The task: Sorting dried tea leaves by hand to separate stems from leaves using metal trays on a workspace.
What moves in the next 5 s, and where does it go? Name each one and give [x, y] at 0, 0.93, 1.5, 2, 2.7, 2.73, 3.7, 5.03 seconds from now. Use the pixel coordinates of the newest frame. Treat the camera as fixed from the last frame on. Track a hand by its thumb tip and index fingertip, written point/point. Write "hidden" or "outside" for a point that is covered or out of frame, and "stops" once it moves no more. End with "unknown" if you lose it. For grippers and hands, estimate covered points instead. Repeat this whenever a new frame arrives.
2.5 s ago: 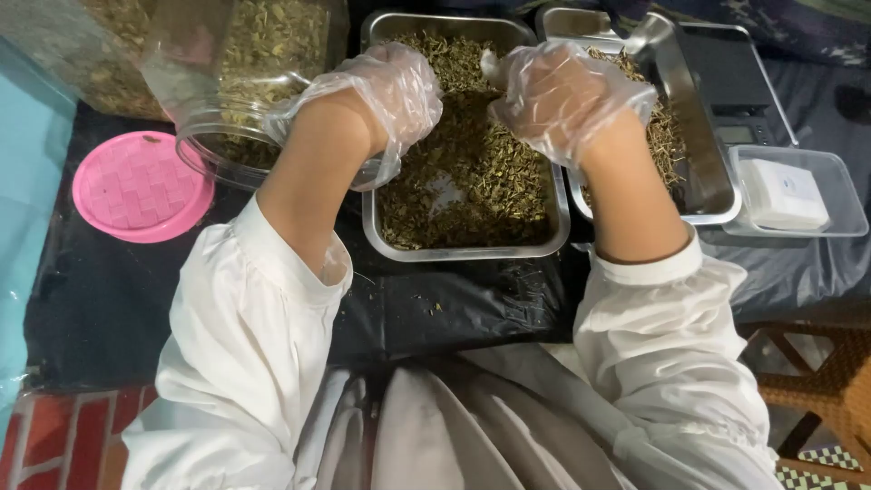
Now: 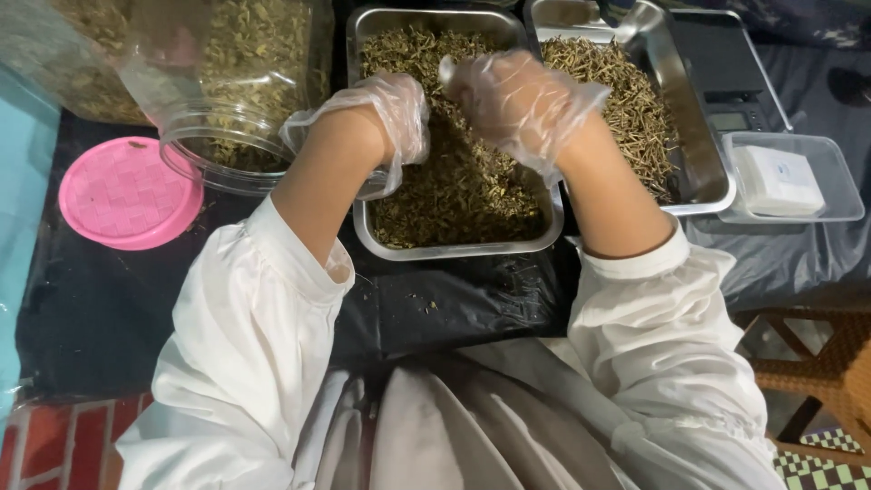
left hand: [395, 142]/[393, 146] [400, 143]/[394, 146] [397, 140]/[394, 146] [407, 144]/[399, 148] [405, 141]/[399, 146] [406, 140]/[398, 146] [408, 141]/[399, 146] [425, 129]/[417, 119]
right hand: [497, 81]/[471, 102] [565, 84]/[554, 67] [547, 78]/[543, 61] [537, 77]/[505, 63] [548, 148]/[547, 116] [553, 141]/[555, 119] [610, 76]/[590, 55] [475, 122]/[458, 103]

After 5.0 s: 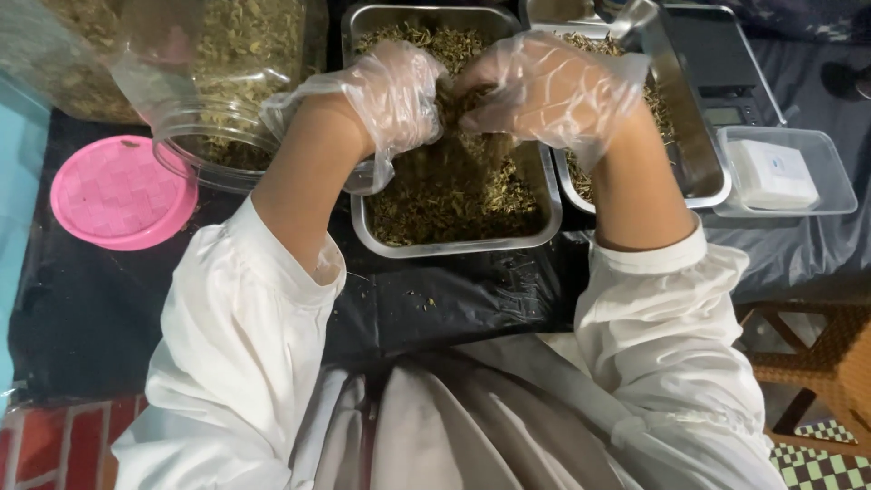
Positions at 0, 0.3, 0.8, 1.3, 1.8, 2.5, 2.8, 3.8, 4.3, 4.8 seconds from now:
left hand: [420, 124]/[412, 115] [417, 128]/[440, 114] [408, 122]/[432, 120] [415, 112]/[439, 63] [420, 108]/[432, 61] [412, 115]/[431, 66] [393, 113]/[434, 69] [413, 107]/[425, 71] [398, 107]/[420, 78] [403, 120]/[397, 112]
right hand: [471, 116]/[453, 98] [473, 114]/[483, 120] [542, 145]/[498, 177] [447, 100]/[446, 127] [549, 123]/[472, 113] [410, 121]/[394, 140] [652, 122]/[492, 153] [436, 184]/[431, 189] [484, 198]/[488, 170] [624, 50]/[600, 98]

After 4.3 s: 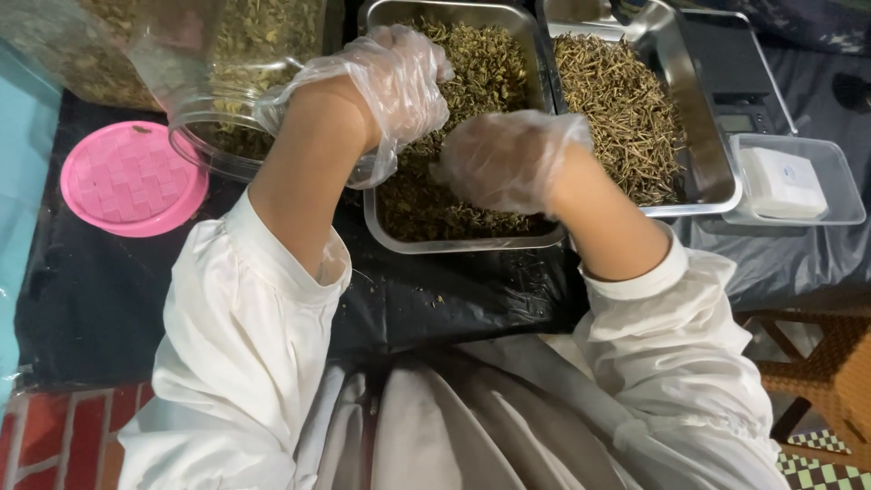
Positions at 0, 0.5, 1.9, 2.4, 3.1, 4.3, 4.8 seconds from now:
handful of dried tea leaves: hidden hidden [454, 112] [398, 145] [244, 219] hidden hidden
left hand: [415, 101]/[438, 73] [420, 114]/[413, 106] [446, 81]/[457, 90] [386, 116]/[404, 111] [229, 176]/[244, 176] [226, 187]/[226, 61] [256, 76]/[206, 152]
right hand: [495, 196]/[500, 168] [646, 51]/[617, 98] [483, 145]/[497, 140] [480, 142]/[494, 141] [474, 144]/[492, 140] [483, 143]/[482, 123] [481, 146]/[485, 128]

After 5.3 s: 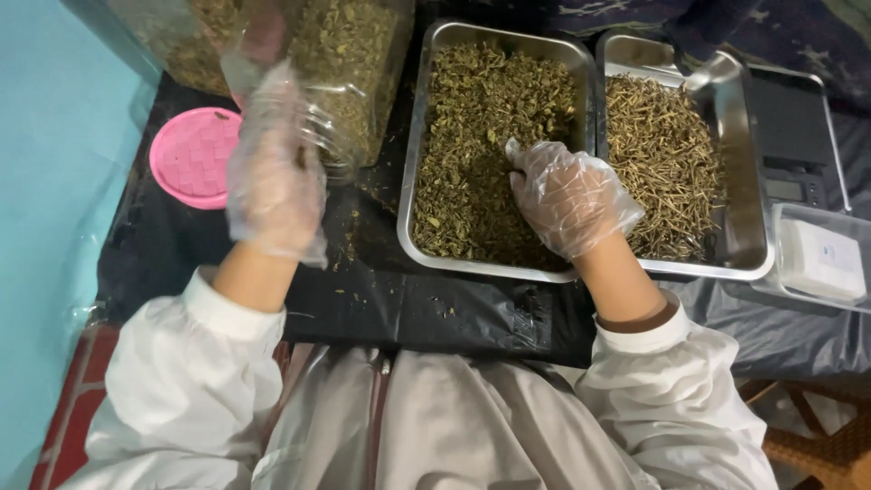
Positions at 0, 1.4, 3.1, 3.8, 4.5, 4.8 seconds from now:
handful of dried tea leaves: hidden hidden [489, 145] [490, 182] stops
left hand: [287, 115]/[288, 84] [487, 96]/[452, 100] [476, 105]/[514, 107] [489, 113]/[523, 140] [471, 125]/[522, 143] [474, 141]/[518, 145]
right hand: [512, 174]/[524, 161] [519, 181]/[522, 156] [535, 148]/[529, 137] [512, 174]/[504, 155] [629, 125]/[636, 109] [553, 164]/[540, 150]

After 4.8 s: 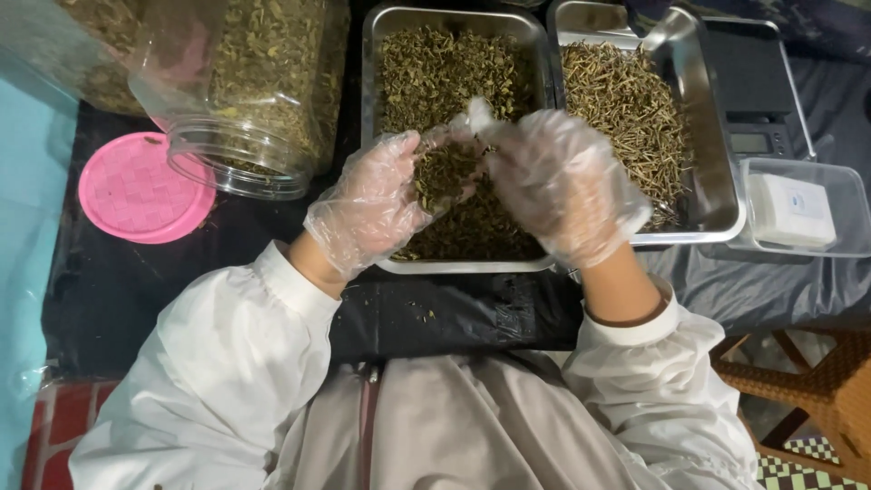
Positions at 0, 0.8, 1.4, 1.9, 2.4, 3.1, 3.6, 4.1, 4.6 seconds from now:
handful of dried tea leaves: [444, 174] [438, 198] [439, 201] [446, 190] [429, 169] [440, 168] [430, 177] [424, 182] [423, 186]
left hand: [417, 132]/[465, 130] [439, 139]/[461, 149] [443, 150]/[459, 157] [436, 137]/[472, 156] [405, 137]/[449, 125] [410, 143]/[451, 131] [417, 125]/[451, 133] [401, 135]/[453, 119] [399, 138]/[458, 124]
right hand: [500, 148]/[483, 136] [451, 181]/[451, 181] [453, 189]/[441, 186] [492, 171]/[477, 168] [511, 156]/[510, 134] [470, 156]/[468, 139] [465, 168]/[449, 150] [457, 199]/[453, 188] [443, 199]/[447, 184]

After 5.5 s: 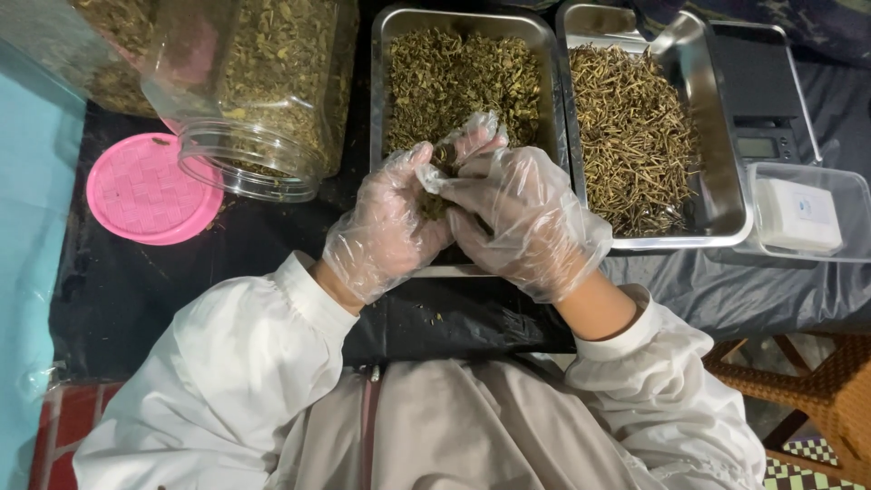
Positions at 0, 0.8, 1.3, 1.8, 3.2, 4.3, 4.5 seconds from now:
handful of dried tea leaves: [435, 191] [436, 180] [425, 176] [430, 176] hidden hidden hidden
left hand: [427, 142]/[482, 133] [427, 127]/[462, 128] [405, 137]/[448, 110] [409, 137]/[448, 115] [293, 98]/[270, 49] [343, 224]/[353, 196] [386, 232]/[433, 113]
right hand: [453, 214]/[443, 190] [503, 182]/[496, 180] [461, 192]/[456, 171] [495, 173]/[489, 163] [598, 190]/[592, 181] [540, 190]/[544, 163] [600, 201]/[532, 126]

